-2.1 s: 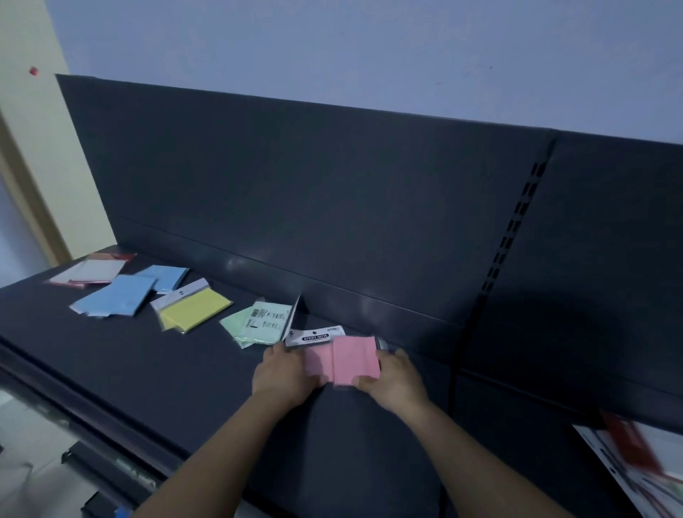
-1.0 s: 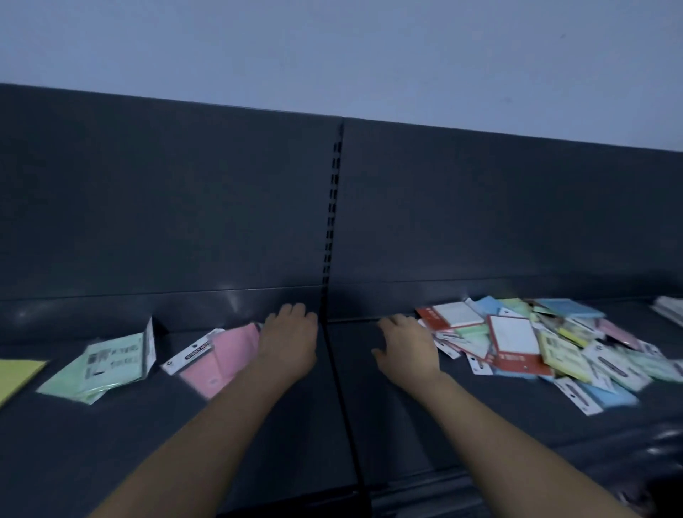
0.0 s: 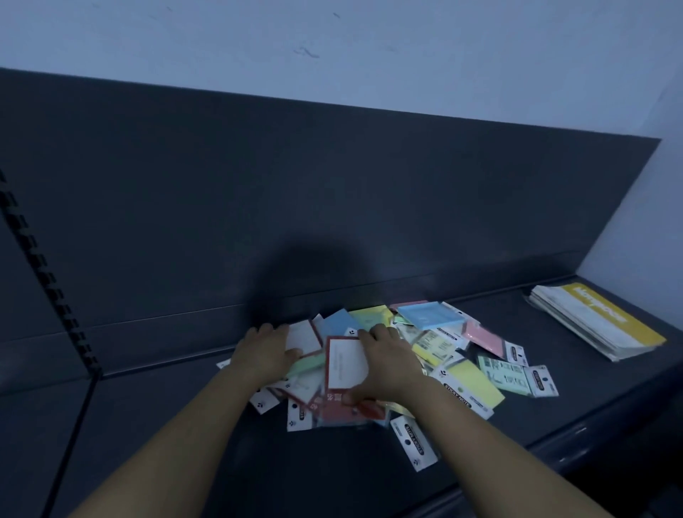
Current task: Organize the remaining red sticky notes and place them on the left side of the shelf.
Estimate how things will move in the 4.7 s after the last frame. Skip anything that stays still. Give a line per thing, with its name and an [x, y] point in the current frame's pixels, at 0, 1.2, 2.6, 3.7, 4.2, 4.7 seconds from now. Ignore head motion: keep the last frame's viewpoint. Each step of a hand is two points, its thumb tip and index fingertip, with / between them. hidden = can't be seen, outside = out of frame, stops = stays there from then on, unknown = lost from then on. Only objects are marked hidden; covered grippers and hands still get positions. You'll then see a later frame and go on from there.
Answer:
red and white sticky note pack: [300, 340] [19, 500] hidden hidden hidden hidden
red and white sticky note pack: [348, 376] [106, 424] hidden hidden hidden hidden
left hand: [301, 347]/[288, 327] outside unknown
right hand: [342, 396]/[358, 331] [171, 422]/[166, 405] unknown

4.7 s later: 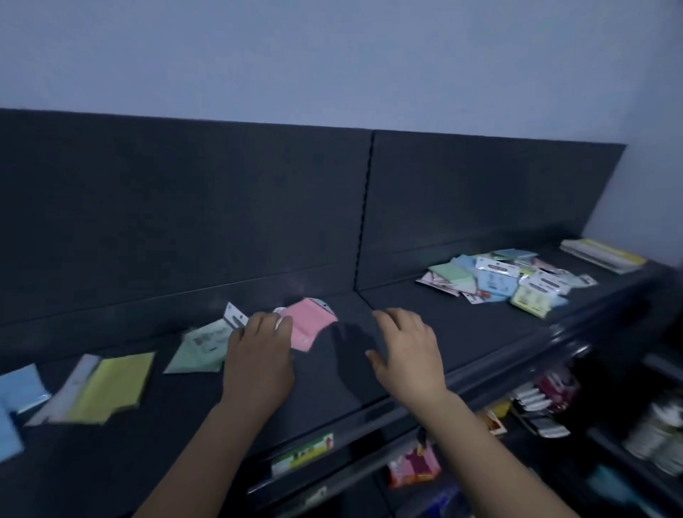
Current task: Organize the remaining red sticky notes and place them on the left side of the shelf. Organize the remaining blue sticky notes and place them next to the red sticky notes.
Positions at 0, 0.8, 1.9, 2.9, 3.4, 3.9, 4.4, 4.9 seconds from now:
blue sticky note pack: [496, 280] [496, 280] [502, 268] [499, 251] [449, 272] [356, 311] [240, 331] [39, 413]
small blue sticky note pack with label: [547, 288] [547, 288] [538, 284] [525, 265] [449, 276] [350, 297] [233, 315] [74, 384]
left hand: [283, 371]/[286, 334] [457, 320]/[458, 294] [511, 279]/[494, 273] [484, 259]/[486, 252] [431, 281]/[428, 276] [332, 327]/[331, 312] [210, 352]/[203, 338] [6, 443]/outside
right hand: [370, 364]/[378, 323] [516, 310]/[523, 287] [544, 295]/[545, 277] [524, 264]/[516, 260] [452, 265]/[448, 258] [358, 303]/[354, 289] [245, 327]/[233, 303] [102, 385]/[76, 361]

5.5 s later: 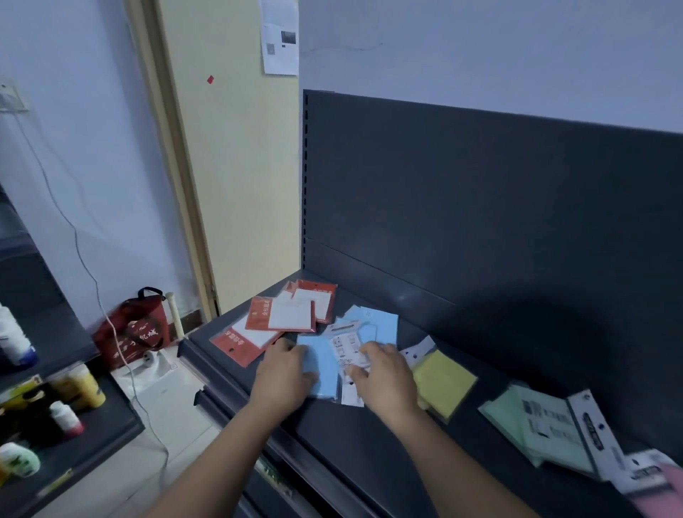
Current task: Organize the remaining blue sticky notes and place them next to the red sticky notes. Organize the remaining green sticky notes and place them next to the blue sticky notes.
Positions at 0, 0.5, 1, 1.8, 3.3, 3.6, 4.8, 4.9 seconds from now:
blue sticky note pack: [319, 366] [334, 388] stops
left hand: [314, 372]/[305, 347] [330, 357]/[334, 330] [524, 460]/[532, 423] outside outside outside outside outside
right hand: [350, 362]/[361, 346] [381, 366]/[392, 343] outside/[651, 479] unknown

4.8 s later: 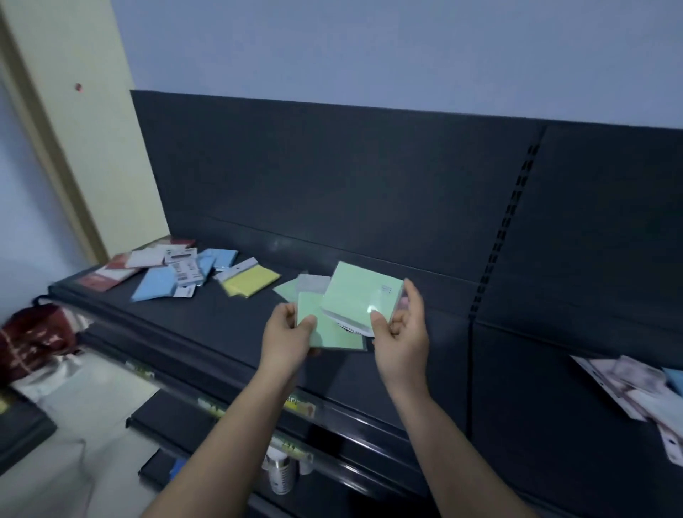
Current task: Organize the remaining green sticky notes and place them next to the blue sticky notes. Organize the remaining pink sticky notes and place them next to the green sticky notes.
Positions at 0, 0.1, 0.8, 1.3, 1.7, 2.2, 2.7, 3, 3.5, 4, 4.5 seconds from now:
green sticky note pack: [320, 324] [303, 319] [276, 320] [278, 325] [263, 319] stops
green sticky note pack: [362, 297] [341, 297] [293, 296] [292, 300] [286, 299] stops
pink sticky note pack: hidden hidden hidden hidden hidden [609, 381] [609, 381] [609, 381] [609, 380] [578, 346] [470, 344]
small pink sticky note pack: [638, 374] [638, 374] [638, 374] [638, 374] [638, 374] [638, 374] [638, 374] [638, 374] [639, 369] [664, 340] [555, 357]
left hand: [309, 315]/[308, 313] [292, 312]/[291, 310] [271, 314]/[262, 304] [268, 305]/[263, 285] [302, 317]/[306, 295] [415, 356]/[424, 326] [594, 381]/[595, 346] [603, 388]/[607, 365] [590, 361]/[592, 371] [554, 316]/[558, 326] [451, 327]/[457, 334]
right hand: [375, 313]/[400, 278] [355, 310]/[370, 284] [295, 300]/[308, 288] [303, 303]/[315, 288] [356, 324]/[368, 301] [509, 373]/[531, 347] outside outside [652, 392]/[633, 371] [682, 345]/[681, 356] [572, 341]/[592, 366]

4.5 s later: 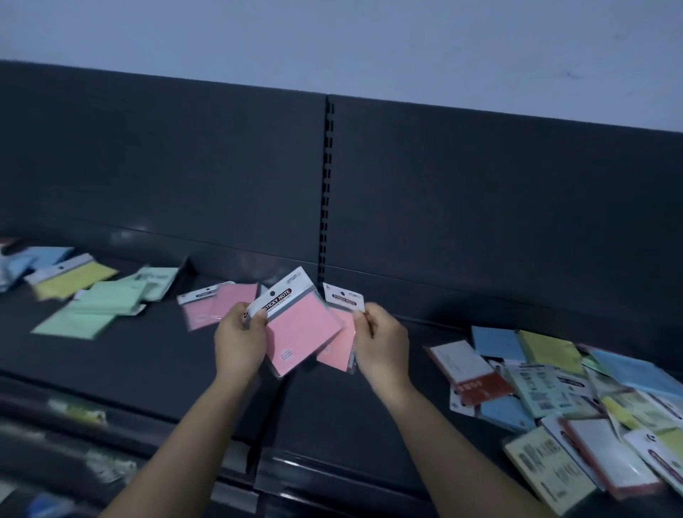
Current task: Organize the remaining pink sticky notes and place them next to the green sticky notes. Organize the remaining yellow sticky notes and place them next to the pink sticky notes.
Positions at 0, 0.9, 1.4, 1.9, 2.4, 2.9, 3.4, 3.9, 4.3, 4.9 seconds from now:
pink sticky note pack: [296, 325] [188, 318] [205, 314] [189, 318] stops
small pink sticky note pack: [341, 329] [226, 316] stops
yellow sticky note pack: [550, 470] [550, 470] [550, 470] [550, 470] [552, 471] [554, 472] [548, 469] [539, 440] [498, 420] [418, 393]
yellow sticky note pad: outside outside outside outside outside outside outside outside [649, 431] [501, 391]
green sticky note pack with label: [672, 467] [672, 467] [672, 467] [672, 467] [672, 467] [672, 467] [654, 454] [667, 433] [567, 404] [546, 451]
left hand: [258, 311]/[265, 317] [176, 336]/[177, 321] [187, 338]/[186, 326] [285, 330]/[295, 305] [430, 380]/[438, 342] [565, 502]/[542, 445] [559, 475]/[551, 445] [544, 431]/[528, 419] [488, 415]/[481, 415] [406, 388]/[400, 388]
right hand: [361, 313]/[366, 335] [219, 321]/[242, 287] [231, 320]/[248, 294] [339, 342]/[358, 312] [509, 431]/[533, 397] [646, 477]/[676, 455] outside outside [647, 427]/[641, 441] [511, 403]/[493, 368]

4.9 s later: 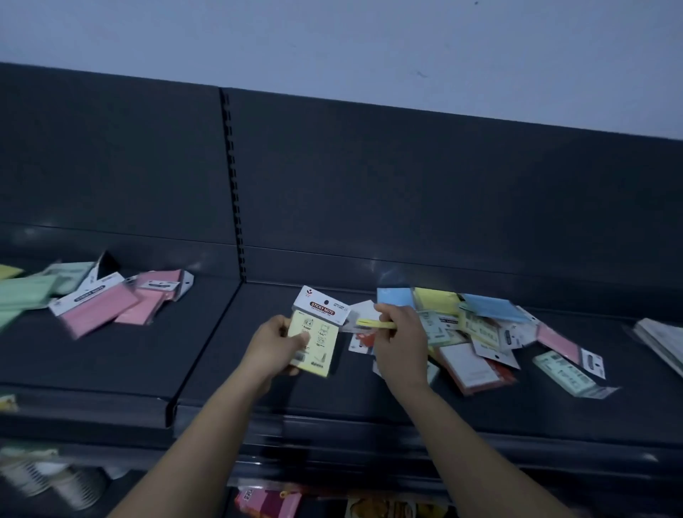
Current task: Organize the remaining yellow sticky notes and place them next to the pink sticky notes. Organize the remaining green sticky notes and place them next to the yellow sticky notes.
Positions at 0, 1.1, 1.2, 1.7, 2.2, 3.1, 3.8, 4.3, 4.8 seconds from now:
yellow sticky note pack: [316, 336] [34, 286] [9, 289] outside outside outside hidden hidden hidden
yellow sticky note pad: [376, 324] [82, 279] [67, 286] outside outside outside hidden hidden hidden
green sticky note pack with label: [429, 372] [429, 372] [429, 372] [429, 372] [429, 372] [429, 372] [429, 372] [427, 380] [425, 389]
left hand: [305, 334]/[300, 335] [65, 293]/[70, 291] [43, 297]/[43, 297] outside outside outside [214, 291]/[222, 276] [334, 307]/[343, 294] [417, 326]/[424, 316]
right hand: [385, 332]/[372, 308] [97, 296]/[111, 261] [79, 296]/[100, 270] outside outside [29, 289]/[38, 266] [264, 309]/[279, 284] [373, 336]/[392, 324] [407, 365]/[431, 361]

